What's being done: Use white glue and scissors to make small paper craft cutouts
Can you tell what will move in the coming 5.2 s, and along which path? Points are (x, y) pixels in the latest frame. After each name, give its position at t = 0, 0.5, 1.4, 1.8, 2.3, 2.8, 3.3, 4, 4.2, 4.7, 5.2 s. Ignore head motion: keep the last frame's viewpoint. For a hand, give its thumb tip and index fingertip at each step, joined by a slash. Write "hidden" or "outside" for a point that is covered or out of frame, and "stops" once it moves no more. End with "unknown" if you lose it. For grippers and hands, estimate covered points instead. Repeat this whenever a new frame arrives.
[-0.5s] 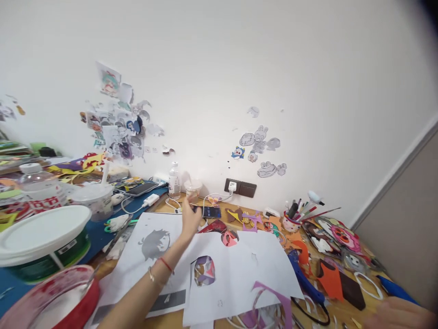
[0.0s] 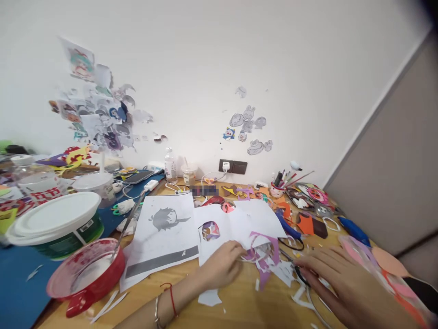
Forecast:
black-handled scissors: (296, 269) (296, 269) (299, 271) (315, 260) (271, 233) (263, 228) (253, 238) (242, 245) (241, 246) (242, 247) (241, 252)
white sheet with colored cartoon pictures: (234, 227) (234, 227) (230, 230) (239, 230) (243, 230) (247, 232) (246, 243) stops
left hand: (235, 265)/(249, 257) (237, 260)/(246, 255) (254, 245)/(253, 241) (236, 237)/(239, 235) (231, 232)/(235, 230) (228, 223)/(226, 220) (220, 217)/(218, 212) (230, 221)/(230, 221) (230, 222)/(232, 227) stops

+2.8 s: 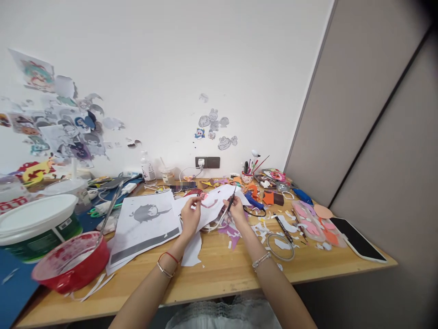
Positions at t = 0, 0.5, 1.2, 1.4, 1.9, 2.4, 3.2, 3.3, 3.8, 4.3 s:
black-handled scissors: (231, 201) (222, 207) (215, 216) (214, 217) (214, 217) (212, 219) (211, 219) (211, 219) (222, 208) (226, 205)
clear tape strip: (203, 200) (201, 199) (205, 202) (206, 201) (206, 201) (204, 202) (205, 203) (204, 204) (211, 208) (212, 207)
left hand: (201, 200)/(200, 200) (195, 198)/(193, 196) (203, 199)/(204, 201) (203, 200)/(206, 205) (203, 200)/(205, 207) (202, 200)/(204, 206) (204, 202)/(205, 204) (203, 201)/(205, 204) (213, 207)/(214, 210) (208, 204)/(209, 207)
right hand: (225, 200)/(230, 199) (216, 208)/(218, 210) (208, 217)/(213, 224) (206, 220)/(212, 224) (207, 219)/(212, 225) (206, 220)/(210, 229) (204, 221)/(209, 228) (205, 221)/(210, 229) (214, 208)/(213, 213) (218, 204)/(216, 208)

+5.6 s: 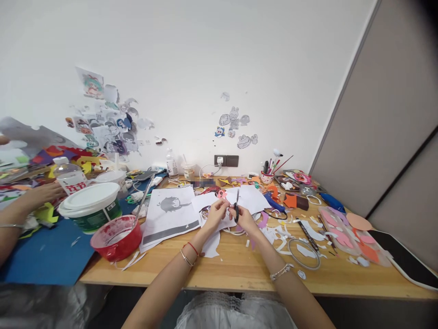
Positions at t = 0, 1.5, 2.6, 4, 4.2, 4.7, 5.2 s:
black-handled scissors: (237, 208) (247, 202) (233, 213) (237, 212) (234, 214) (243, 204) (245, 204)
clear tape strip: (229, 204) (233, 203) (226, 201) (226, 199) (226, 203) (223, 204) (203, 201)
left hand: (229, 201)/(230, 204) (229, 202)/(231, 205) (227, 200)/(227, 203) (224, 198)/(227, 202) (226, 201)/(227, 204) (221, 202)/(220, 202) (212, 206)/(208, 202)
right hand: (229, 209)/(231, 215) (241, 199)/(239, 202) (227, 215)/(231, 221) (229, 211)/(230, 218) (227, 215)/(230, 220) (236, 204)/(235, 207) (237, 206)/(239, 205)

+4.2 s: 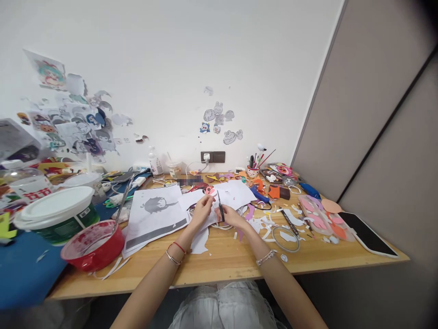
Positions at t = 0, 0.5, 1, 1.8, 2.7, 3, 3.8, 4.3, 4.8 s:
black-handled scissors: (221, 208) (229, 199) (231, 198) (231, 200) (225, 205) stops
clear tape strip: (214, 198) (211, 200) (190, 199) (166, 193) (190, 165) (211, 165) (212, 175) (214, 169) (217, 160)
left hand: (213, 197)/(215, 200) (208, 198)/(208, 198) (200, 203)/(196, 199) (163, 185)/(159, 187) (180, 160)/(176, 159) (195, 154)/(192, 154) (213, 178)/(210, 181) (214, 171)/(209, 177) (209, 162)/(210, 165)
right hand: (214, 210)/(218, 215) (223, 199)/(223, 202) (225, 201)/(226, 200) (228, 206)/(232, 199) (234, 199)/(233, 202) (222, 171)/(220, 166) (212, 174)/(213, 181) (215, 166)/(214, 173) (227, 161)/(228, 149)

